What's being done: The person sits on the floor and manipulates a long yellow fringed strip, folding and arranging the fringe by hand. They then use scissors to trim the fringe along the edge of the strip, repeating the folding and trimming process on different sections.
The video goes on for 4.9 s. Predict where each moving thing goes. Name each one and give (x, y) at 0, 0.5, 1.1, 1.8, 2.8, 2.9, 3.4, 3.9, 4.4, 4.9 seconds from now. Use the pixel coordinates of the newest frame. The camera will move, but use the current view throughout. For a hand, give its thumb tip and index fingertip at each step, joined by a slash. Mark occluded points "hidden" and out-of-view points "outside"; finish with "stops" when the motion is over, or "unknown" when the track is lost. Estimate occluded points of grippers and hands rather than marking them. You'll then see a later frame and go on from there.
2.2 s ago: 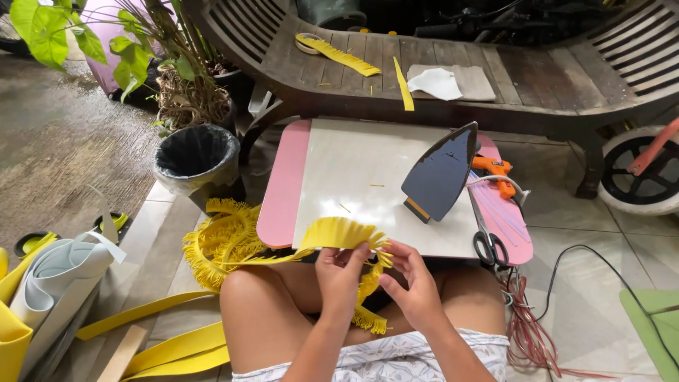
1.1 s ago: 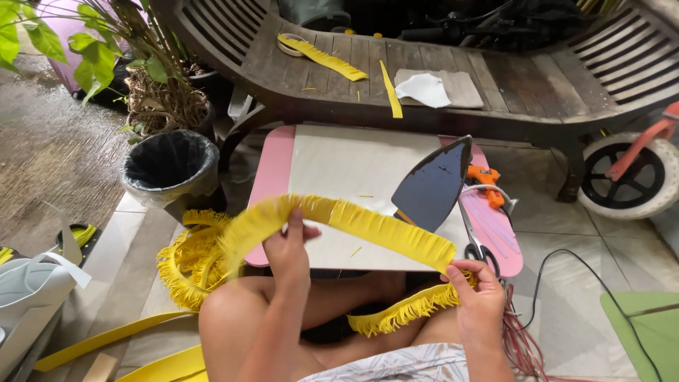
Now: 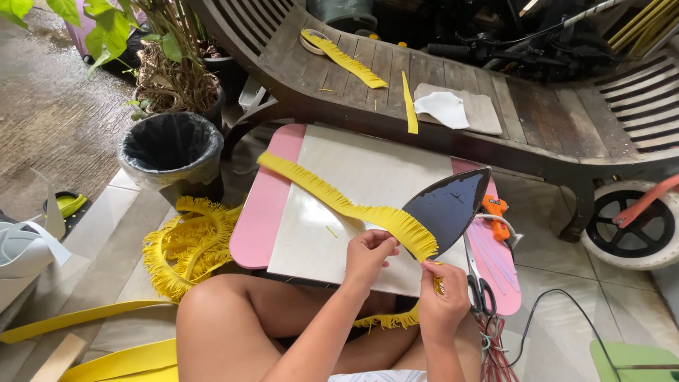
long yellow fringed strip: (419, 240) (424, 241) (418, 241) (419, 241) (418, 235) (418, 235) (417, 234) (413, 231) (408, 228) (406, 227)
black-handled scissors: (477, 282) (477, 282) (477, 282) (484, 283) (478, 317) (477, 314) (487, 311) (437, 273) (444, 275) (445, 276)
left hand: (393, 241)/(394, 238) (398, 240)/(395, 237) (397, 239)/(393, 244) (399, 238)/(394, 244) (398, 235)/(392, 239) (398, 235)/(393, 239) (397, 235)/(393, 239) (397, 234)/(394, 242) (389, 228)/(378, 221) (387, 221)/(376, 215)
right hand: (424, 270)/(426, 265) (432, 266)/(437, 263) (434, 269)/(447, 270) (489, 297)/(495, 284) (499, 344)/(493, 330) (498, 339)/(492, 327) (505, 342)/(502, 326) (450, 300)/(450, 289) (458, 301)/(457, 291) (461, 301)/(461, 292)

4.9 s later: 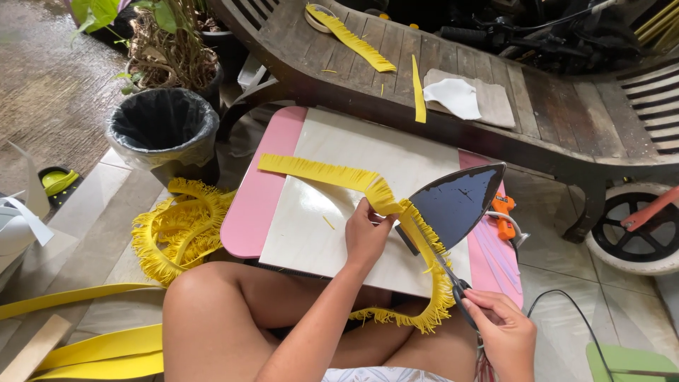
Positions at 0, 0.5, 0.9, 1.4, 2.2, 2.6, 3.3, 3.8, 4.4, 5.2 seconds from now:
black-handled scissors: (453, 279) (455, 280) (461, 284) (465, 284) (451, 270) stops
right hand: (468, 307)/(468, 297) (470, 305)/(468, 296) (480, 304)/(478, 296) (481, 307)/(478, 296) (468, 292)/(467, 282) stops

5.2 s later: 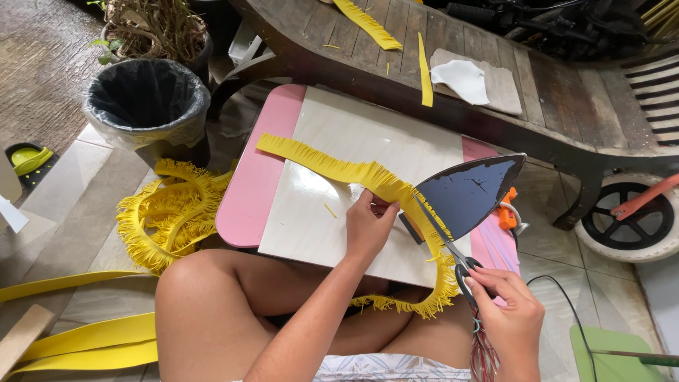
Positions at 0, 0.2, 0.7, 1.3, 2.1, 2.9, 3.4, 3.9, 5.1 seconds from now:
black-handled scissors: (458, 256) (457, 255) (451, 254) (445, 257) (445, 265) stops
right hand: (470, 283)/(473, 273) (466, 280)/(470, 270) (463, 278)/(466, 269) (459, 280)/(462, 271) (459, 292)/(462, 281) (460, 297)/(461, 287) (459, 298)/(462, 288) (457, 292)/(459, 282) (454, 293)/(456, 283)

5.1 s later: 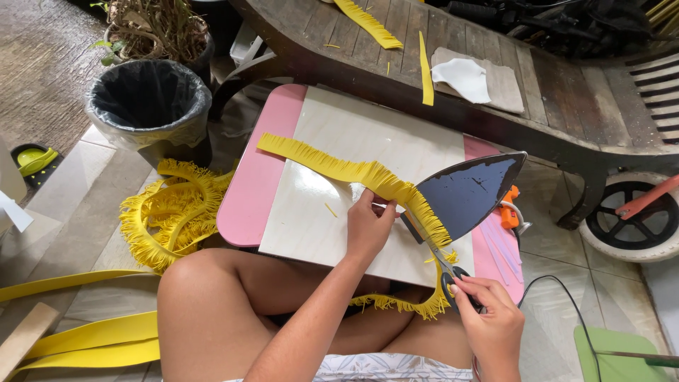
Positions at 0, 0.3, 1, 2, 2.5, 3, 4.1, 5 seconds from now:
long yellow fringed strip: (421, 212) (421, 212) (418, 214) (387, 213) (395, 225) (404, 243) (398, 238) (393, 261)
black-handled scissors: (446, 264) (446, 265) (446, 258) (480, 260) (511, 290) stops
left hand: (393, 205)/(389, 199) (394, 205)/(389, 200) (393, 206)/(389, 201) (368, 203)/(367, 196) (382, 227)/(377, 228) (410, 270)/(396, 268) (383, 243)/(379, 248) (409, 287)/(413, 274)
right hand: (455, 292)/(457, 282) (457, 293)/(459, 284) (453, 281)/(456, 274) (464, 262)/(469, 260) unknown

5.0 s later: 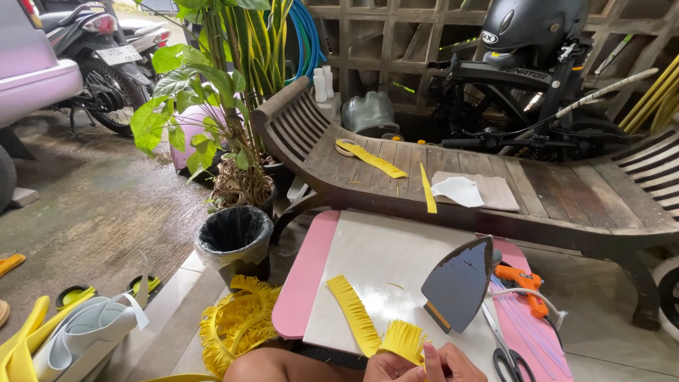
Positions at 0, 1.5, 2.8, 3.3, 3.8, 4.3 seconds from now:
left hand: (419, 365)/(424, 354) (409, 359)/(406, 342) (426, 369)/(417, 355) (412, 359)/(406, 365) (412, 368)/(404, 368) (409, 370)/(403, 362)
right hand: (427, 345)/(434, 374) (404, 334)/(410, 335) (423, 345)/(433, 368) (416, 345)/(411, 341) (411, 372)/(417, 364) (402, 377)/(402, 375)

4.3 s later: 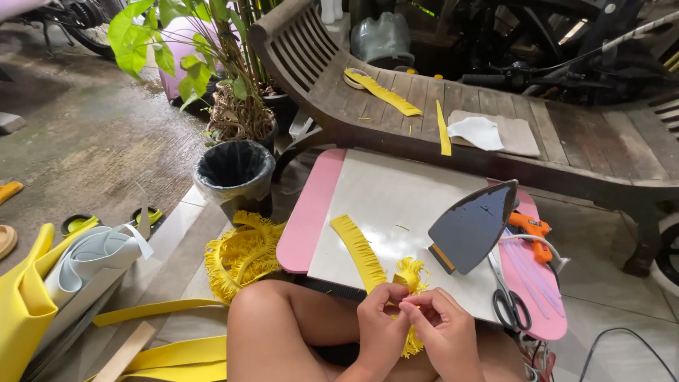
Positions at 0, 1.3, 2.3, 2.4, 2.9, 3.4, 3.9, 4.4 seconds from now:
long yellow fringed strip: (410, 281) (423, 285) (415, 286) (414, 285) (419, 288) (417, 290) (419, 292) (423, 299)
left hand: (415, 303)/(409, 296) (428, 315)/(416, 283) (412, 292)/(406, 288) (410, 290)/(404, 286) (419, 300)/(416, 293) (409, 294)/(410, 292) stops
right hand: (408, 309)/(407, 308) (426, 305)/(431, 278) (431, 302)/(432, 277) (433, 302)/(432, 276) (429, 300)/(430, 279) (432, 301)/(433, 296) (430, 299)/(433, 294) (448, 290)/(435, 283)

